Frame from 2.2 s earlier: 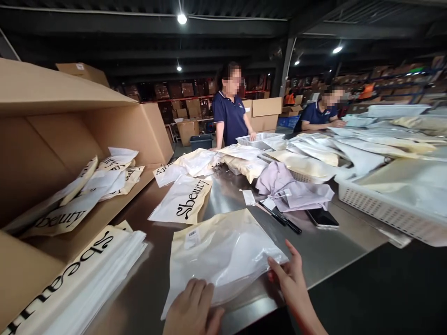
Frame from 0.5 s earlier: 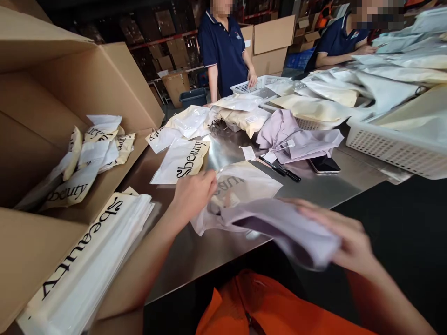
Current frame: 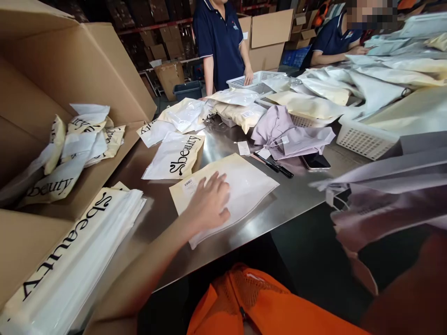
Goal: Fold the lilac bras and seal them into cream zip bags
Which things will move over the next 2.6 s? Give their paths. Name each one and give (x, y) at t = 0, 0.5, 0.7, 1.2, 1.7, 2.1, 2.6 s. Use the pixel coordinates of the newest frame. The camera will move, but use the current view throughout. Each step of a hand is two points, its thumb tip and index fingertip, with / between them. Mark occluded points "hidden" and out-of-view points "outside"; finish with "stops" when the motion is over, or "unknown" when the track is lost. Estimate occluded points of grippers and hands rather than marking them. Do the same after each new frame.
cream zip bag: (227, 195) (217, 209) stops
lilac bra: hidden (232, 199) (215, 200) (217, 194) (222, 192) (217, 131) (213, 203)
left hand: (223, 208)/(227, 191) (210, 235)/(217, 231) (182, 217)/(186, 224) (222, 193)/(229, 193) (194, 182)/(177, 174) (187, 201)/(187, 200) (151, 175)/(144, 172)

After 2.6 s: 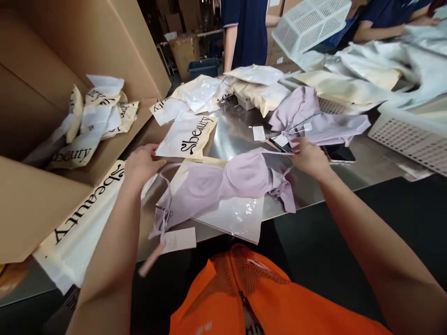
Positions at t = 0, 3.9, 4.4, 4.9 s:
lilac bra: (222, 186) (235, 189) (236, 189) (231, 184)
right hand: (281, 156)/(283, 148) (338, 175)/(334, 179) (338, 174)/(337, 178) (341, 153)/(341, 161)

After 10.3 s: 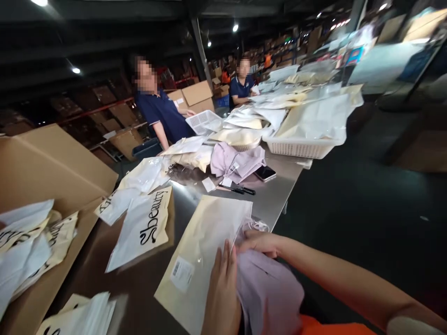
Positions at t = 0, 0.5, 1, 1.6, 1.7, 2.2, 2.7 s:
cream zip bag: (203, 256) (209, 240) (206, 227) (201, 227) (202, 227) (203, 227) (204, 241)
lilac bra: (265, 288) (251, 271) (226, 231) (210, 242) (210, 242) (215, 245) (211, 249)
left hand: (221, 286)/(235, 246) (209, 288)/(215, 270) (212, 281)/(206, 240) (192, 273)/(190, 241) (194, 276)/(194, 244) (199, 279)/(198, 244) (184, 321)/outside
right hand: (236, 249)/(235, 245) (235, 234)/(232, 231) (202, 234)/(205, 231) (251, 280)/(240, 235) (249, 271)/(239, 236) (235, 243)/(223, 238) (226, 232)/(228, 240)

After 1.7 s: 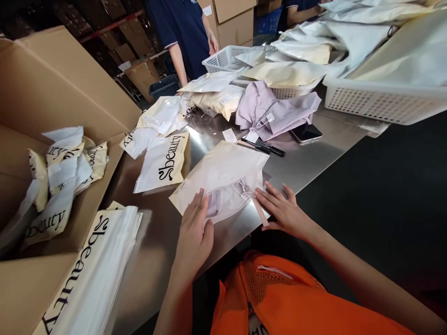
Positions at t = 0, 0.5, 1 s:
cream zip bag: (220, 179) (220, 179) (219, 191)
left hand: (206, 218)/(209, 192) (211, 220)/(215, 193) (194, 244)/(200, 256)
right hand: (259, 225)/(256, 195) (252, 200)/(239, 193) (244, 188)/(244, 195)

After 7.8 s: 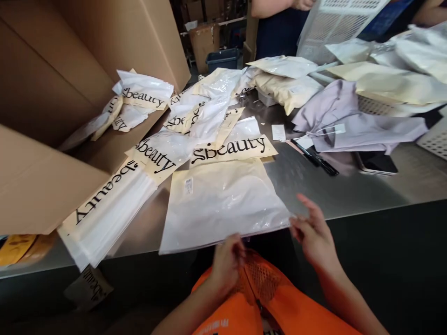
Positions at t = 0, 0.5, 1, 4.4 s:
cream zip bag: (223, 205) (235, 209) (256, 198) (250, 218)
lilac bra: hidden hidden (279, 225) (247, 195)
right hand: (290, 216)/(296, 196) (286, 212)/(304, 198) (306, 211)/(322, 190) (266, 212)/(260, 207)

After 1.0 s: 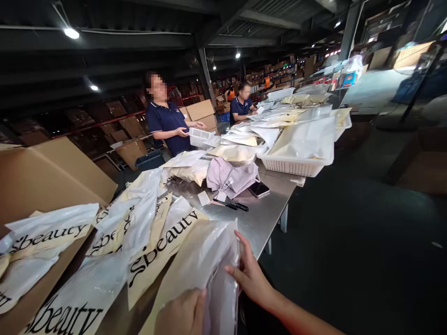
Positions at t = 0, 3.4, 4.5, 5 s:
cream zip bag: (196, 279) (196, 312) stops
lilac bra: (223, 293) (185, 284) (187, 292) (180, 283)
right hand: (227, 263)/(235, 232) (203, 291)/(201, 287) (201, 296)/(183, 279) (192, 295)/(185, 283)

